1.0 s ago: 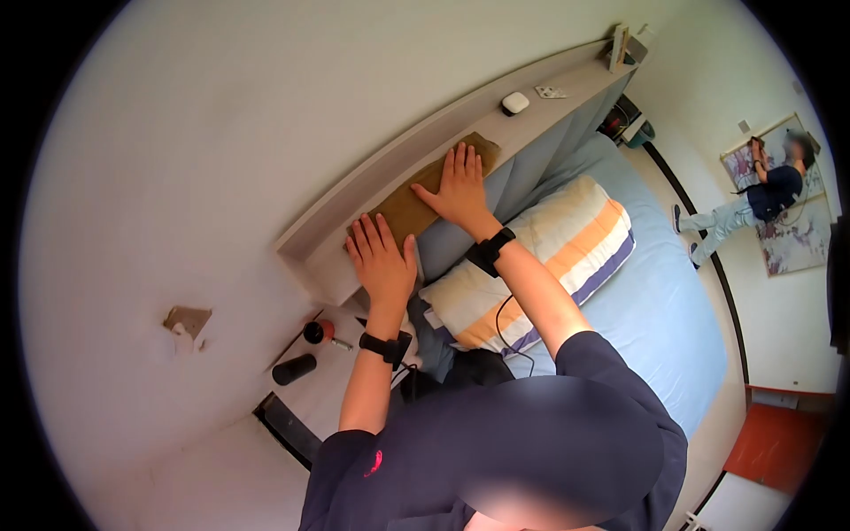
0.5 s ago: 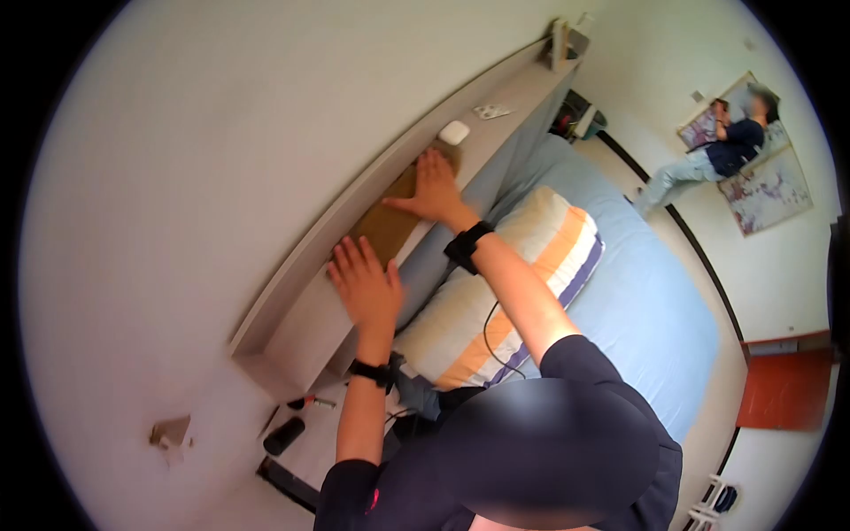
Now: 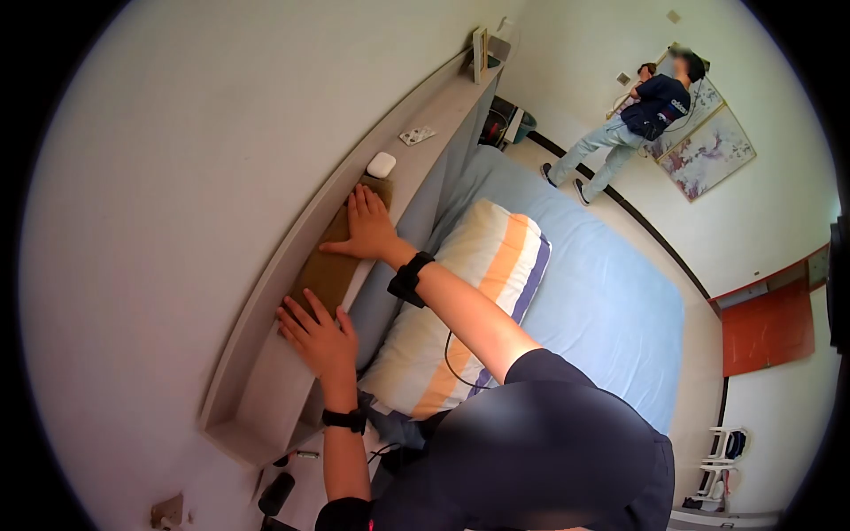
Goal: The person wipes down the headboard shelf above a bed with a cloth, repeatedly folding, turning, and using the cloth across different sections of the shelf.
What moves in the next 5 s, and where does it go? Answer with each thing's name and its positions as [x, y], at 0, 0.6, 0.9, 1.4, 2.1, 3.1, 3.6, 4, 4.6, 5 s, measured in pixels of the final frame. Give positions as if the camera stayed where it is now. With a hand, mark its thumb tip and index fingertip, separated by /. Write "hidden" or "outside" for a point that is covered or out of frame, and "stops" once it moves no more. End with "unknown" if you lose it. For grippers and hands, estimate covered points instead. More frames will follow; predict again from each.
olive-brown cleaning cloth: [337, 255] [334, 258] [333, 259] [328, 277] [296, 375] [318, 419] [341, 416] [317, 441] [372, 442] [367, 440]
left hand: [333, 307]/[305, 290] [332, 306]/[302, 291] [332, 311]/[300, 300] [325, 330]/[301, 317] [318, 433]/[295, 424] [323, 465]/[311, 449] [329, 457]/[324, 441] [318, 470]/[315, 456] [324, 467]/[324, 457] [360, 468]/[370, 462]

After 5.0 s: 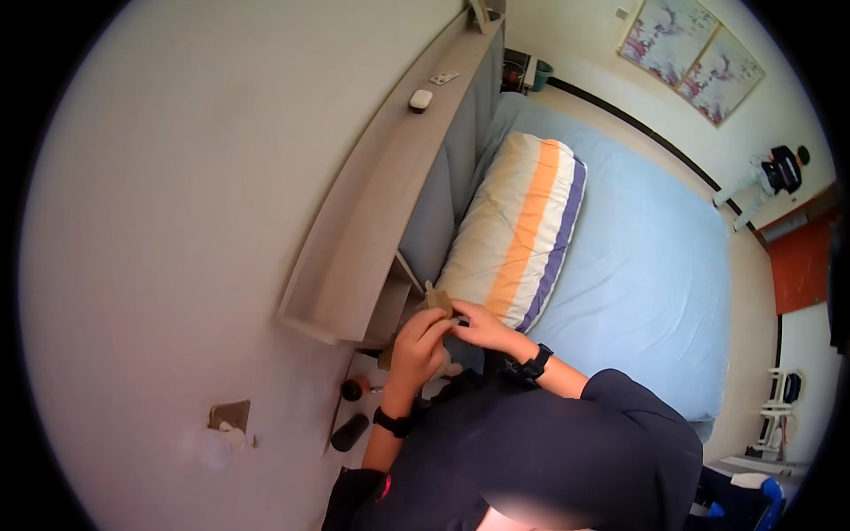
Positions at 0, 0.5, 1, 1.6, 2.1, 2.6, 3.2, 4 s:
olive-brown cleaning cloth: [438, 308] [464, 331] [484, 342] [497, 335] [502, 318] [503, 294] [393, 229] [392, 212]
left hand: [433, 332]/[442, 319] [442, 331]/[448, 319] [443, 332]/[457, 320] [487, 329]/[488, 318] [480, 334]/[453, 303] [465, 292]/[458, 278] [347, 269]/[343, 253] [394, 219]/[383, 199]
right hand: [444, 331]/[436, 304] [462, 335]/[456, 307] [503, 330]/[506, 320] [524, 330]/[511, 321] [532, 314]/[533, 290] [542, 278]/[539, 269] [438, 258]/[433, 247] [412, 243]/[400, 206]

